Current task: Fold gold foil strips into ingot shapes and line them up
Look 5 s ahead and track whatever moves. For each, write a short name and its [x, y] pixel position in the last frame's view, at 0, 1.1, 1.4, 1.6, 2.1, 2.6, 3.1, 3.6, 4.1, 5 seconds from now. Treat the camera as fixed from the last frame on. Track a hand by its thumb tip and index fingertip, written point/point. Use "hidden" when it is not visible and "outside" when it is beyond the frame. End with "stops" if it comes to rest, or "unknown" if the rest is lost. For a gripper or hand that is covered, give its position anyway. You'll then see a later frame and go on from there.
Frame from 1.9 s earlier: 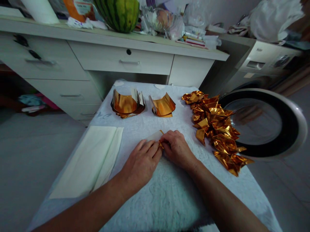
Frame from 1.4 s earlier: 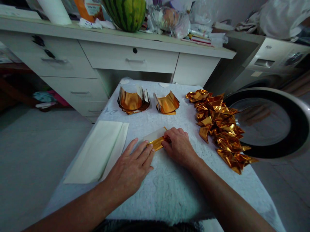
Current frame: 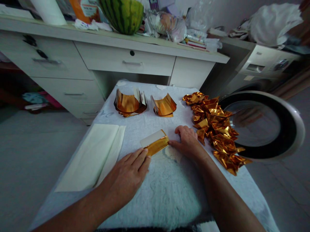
left hand: [145, 167]/[149, 159] [146, 142]/[151, 142] [144, 139]/[151, 135] [146, 143]/[152, 136] [151, 152]/[153, 154] [152, 153]/[153, 156] [152, 151]/[152, 156] [151, 151]/[151, 155] [150, 150]/[150, 153] [149, 149]/[150, 151]
right hand: [170, 141]/[175, 134] [172, 142]/[167, 141] [168, 148]/[162, 147] [163, 147]/[156, 149] [159, 154]/[156, 152] [159, 154]/[159, 154] [160, 152]/[160, 154] [159, 150]/[161, 153] stops

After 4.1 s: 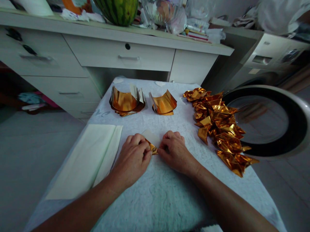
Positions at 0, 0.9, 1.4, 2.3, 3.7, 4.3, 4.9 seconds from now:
gold foil sheet with white backing: [152, 146] [152, 146] [152, 148] [153, 149] [149, 144] [152, 139] [157, 141]
left hand: [149, 151]/[150, 154] [148, 150]/[149, 152] [150, 150]/[156, 150] [148, 151]/[156, 149] [142, 140]/[142, 125] [147, 141]/[144, 127] [151, 153]/[156, 155]
right hand: [158, 149]/[161, 153] [159, 150]/[161, 153] [159, 149]/[159, 142] [164, 152]/[156, 130] [159, 152]/[160, 126] [162, 137]/[164, 141] [162, 139]/[167, 131]

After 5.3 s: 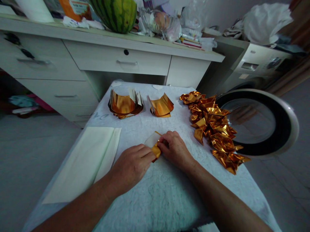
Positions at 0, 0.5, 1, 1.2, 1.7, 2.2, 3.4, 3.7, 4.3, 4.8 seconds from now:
left hand: [153, 159]/[153, 163] [151, 158]/[151, 160] [149, 160]/[152, 158] [149, 158]/[149, 161] [149, 159]/[147, 160] [147, 157]/[145, 161] [145, 155]/[143, 160] [141, 156]/[144, 156] [146, 155]/[148, 156] [146, 155]/[153, 152]
right hand: [160, 143]/[160, 145] [160, 157]/[155, 154] [156, 158]/[155, 158] [156, 159]/[155, 159] [154, 158]/[155, 159] [155, 153]/[155, 159] [155, 152]/[156, 157] [155, 152]/[155, 153] [154, 152]/[153, 154] [152, 153]/[150, 140]

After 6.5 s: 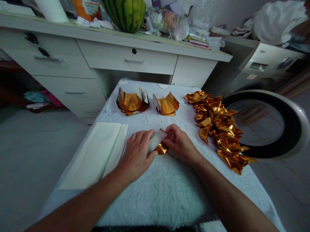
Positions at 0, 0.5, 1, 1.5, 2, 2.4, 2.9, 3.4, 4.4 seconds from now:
gold foil sheet with white backing: [158, 142] [160, 135] [157, 139] [154, 140] [159, 136] [158, 136] [153, 140] [154, 144] [153, 141]
left hand: [154, 150]/[157, 132] [154, 138]/[149, 127] [150, 135]/[151, 137] [145, 129]/[144, 141] [155, 138]/[155, 132] [153, 139]/[154, 127] [150, 141]/[155, 131] [149, 144]/[156, 136] [149, 151]/[152, 154]
right hand: [164, 140]/[164, 135] [166, 141]/[170, 138] [162, 151]/[164, 146] [158, 154]/[160, 154] [158, 147]/[158, 144] [167, 144]/[166, 129] [164, 150]/[158, 152] [156, 153]/[153, 156] [155, 151]/[157, 152]

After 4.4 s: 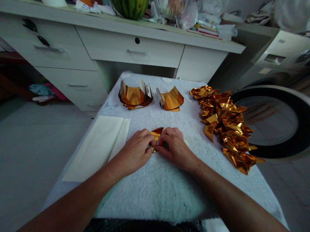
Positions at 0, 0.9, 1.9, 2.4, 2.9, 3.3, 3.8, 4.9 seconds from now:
right hand: [158, 147]/[159, 148] [160, 145]/[159, 148] [159, 145]/[160, 146] [158, 146]/[160, 147] [158, 146]/[160, 147] [161, 144]/[160, 146] [160, 146]/[159, 142] [161, 146]/[161, 147]

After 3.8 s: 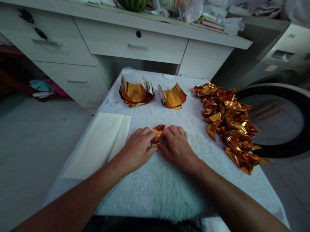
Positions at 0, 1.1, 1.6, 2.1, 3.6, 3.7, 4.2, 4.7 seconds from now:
left hand: [156, 146]/[157, 145] [156, 146]/[157, 145] [156, 146]/[157, 145] [156, 146]/[157, 145] [150, 134]/[156, 136] [148, 132]/[155, 134] [151, 135]/[155, 135] [155, 139]/[159, 140]
right hand: [161, 144]/[161, 140] [162, 144]/[163, 145] [163, 143]/[165, 138] [171, 136]/[164, 122] [171, 135]/[168, 135] [170, 136]/[167, 137] [167, 139]/[164, 141] [174, 149]/[165, 143]

